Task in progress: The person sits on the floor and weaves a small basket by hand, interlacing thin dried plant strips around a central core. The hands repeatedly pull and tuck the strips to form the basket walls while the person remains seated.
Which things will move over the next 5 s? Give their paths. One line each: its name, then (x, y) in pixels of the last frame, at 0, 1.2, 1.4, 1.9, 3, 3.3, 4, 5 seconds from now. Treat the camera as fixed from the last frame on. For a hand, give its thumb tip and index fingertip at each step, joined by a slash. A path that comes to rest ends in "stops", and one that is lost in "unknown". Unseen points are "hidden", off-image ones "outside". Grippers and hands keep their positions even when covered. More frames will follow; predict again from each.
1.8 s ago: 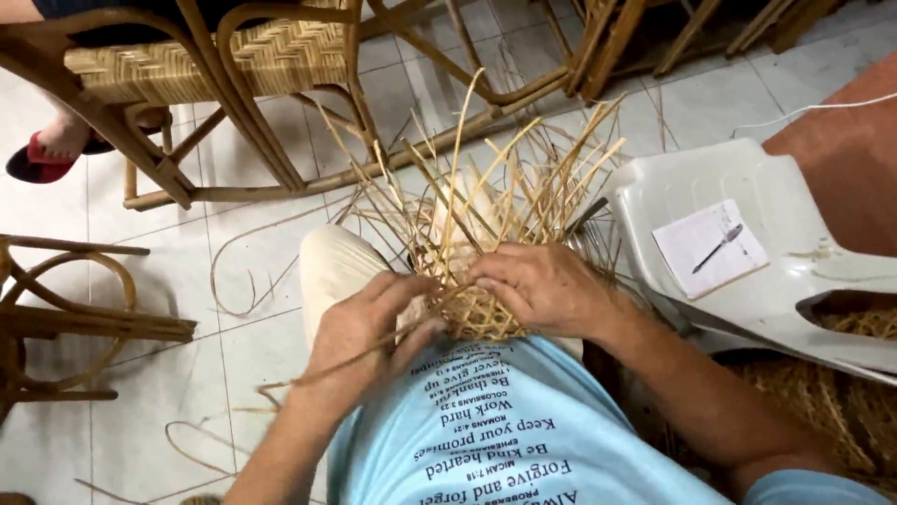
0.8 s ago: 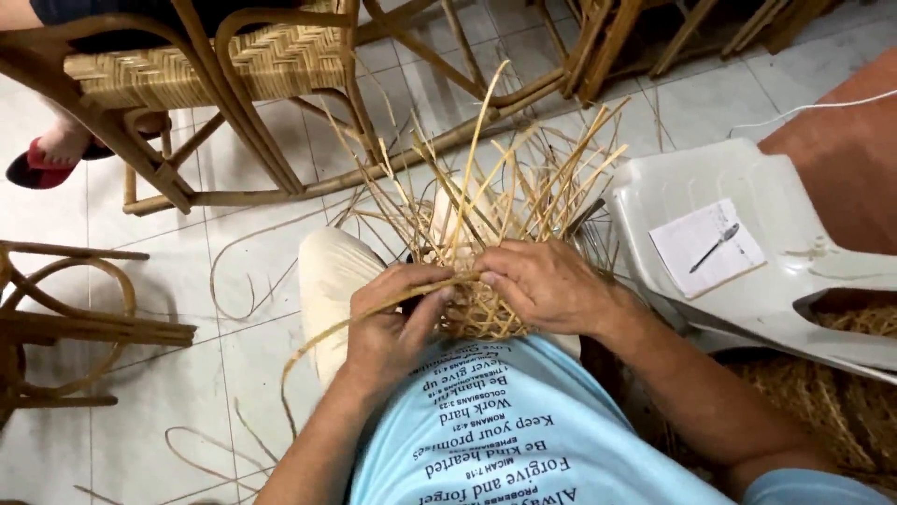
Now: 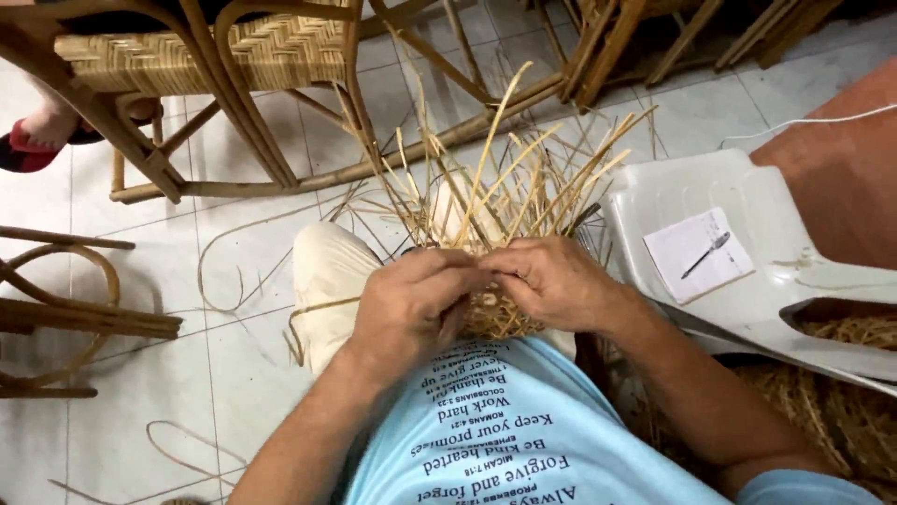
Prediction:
left hand: (475, 276)/(487, 282) (458, 286)/(456, 278) (460, 282)/(456, 281) (469, 282)/(468, 278) (461, 280)/(469, 266) (455, 280)/(469, 270) (461, 278)/(473, 263) (470, 279)/(473, 273)
right hand: (494, 274)/(479, 279) (498, 275)/(491, 283) (493, 269)/(493, 274) (489, 271)/(490, 277) (495, 266)/(484, 264) (501, 268)/(487, 266) (509, 266)/(490, 249) (494, 271)/(491, 274)

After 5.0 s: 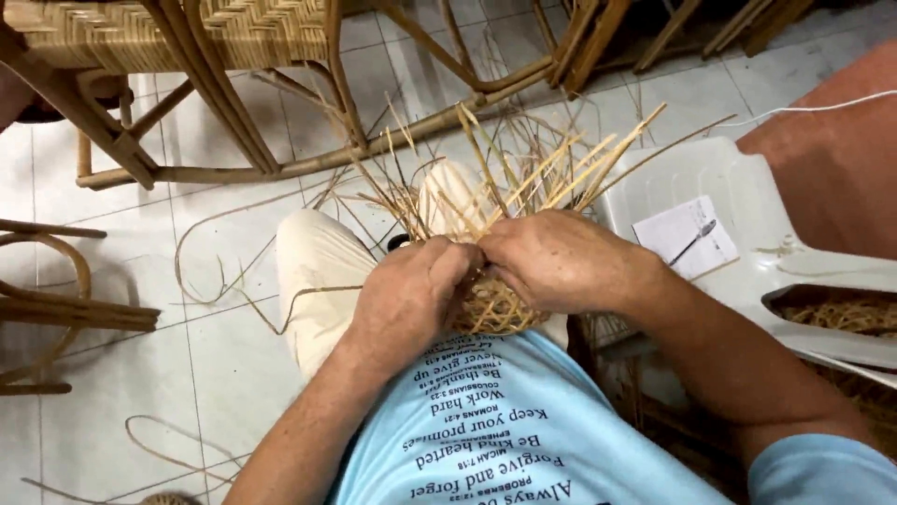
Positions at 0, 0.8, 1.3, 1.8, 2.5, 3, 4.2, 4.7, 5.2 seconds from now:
small woven basket with loose strips: (485, 286) (482, 280) (478, 278) (477, 281) (470, 278) (460, 281) (470, 278) (470, 284) (468, 222)
left hand: (467, 270)/(470, 264) (438, 253)/(442, 239) (430, 328)/(425, 303) (426, 236)/(426, 237) (455, 261)/(458, 251) (464, 249)/(470, 239) (441, 264)/(458, 252) (437, 277)/(451, 267) (449, 304)/(463, 303)
right hand: (492, 262)/(488, 265) (482, 262)/(469, 262) (485, 262)/(471, 266) (481, 283)/(478, 271) (482, 252)/(487, 255) (468, 264)/(477, 273) (467, 250)/(490, 264) (466, 259)/(483, 270) (565, 225)/(539, 208)

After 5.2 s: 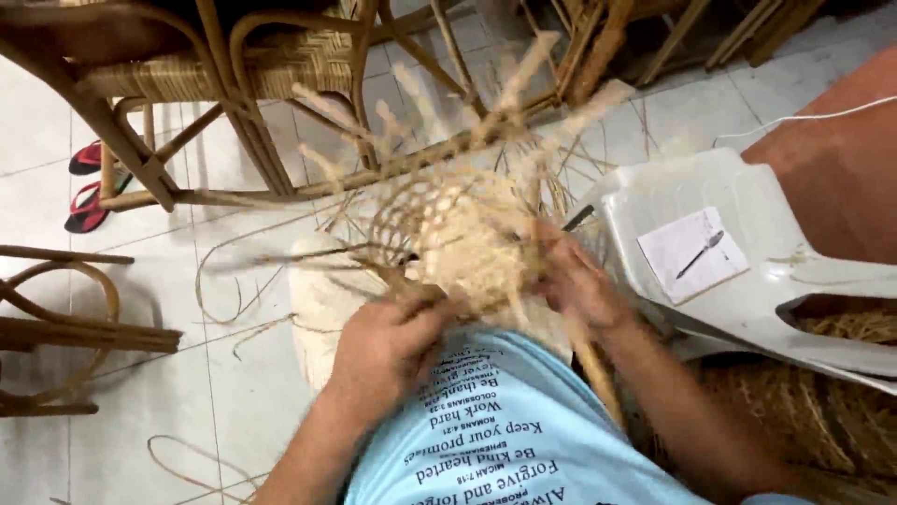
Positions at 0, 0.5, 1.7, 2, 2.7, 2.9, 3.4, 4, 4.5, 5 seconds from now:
small woven basket with loose strips: (462, 241) (479, 246) (472, 263) (469, 263) (453, 255) (454, 277) (450, 291) stops
left hand: (443, 320)/(458, 319) (461, 357)/(482, 335) (434, 356)/(463, 341) (445, 359)/(441, 326) (403, 243)/(424, 233) (414, 263)/(435, 253) (432, 273)/(446, 263) (416, 283)/(423, 258) (387, 299)/(395, 264) (431, 255)/(421, 253)
right hand: (557, 241)/(534, 225) (557, 249)/(515, 233) (564, 265)/(516, 237) (546, 236)/(525, 253) (520, 281)/(515, 266) (522, 294)/(509, 277) (473, 270)/(446, 243) (453, 268)/(438, 264) (450, 256)/(443, 266) (446, 259)/(444, 266)

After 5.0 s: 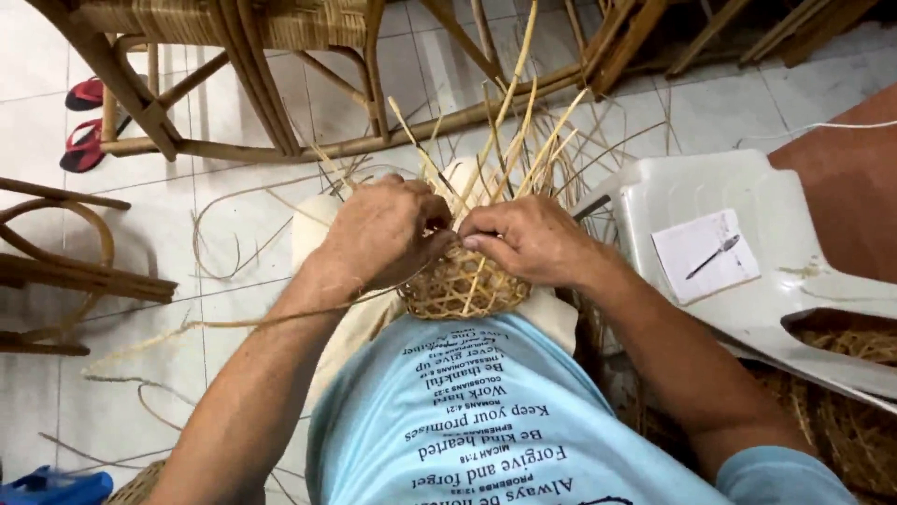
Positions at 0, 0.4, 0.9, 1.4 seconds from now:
left hand: (452, 229)/(441, 226) (443, 256)/(459, 220) (458, 239)/(474, 233) (443, 215)/(449, 218)

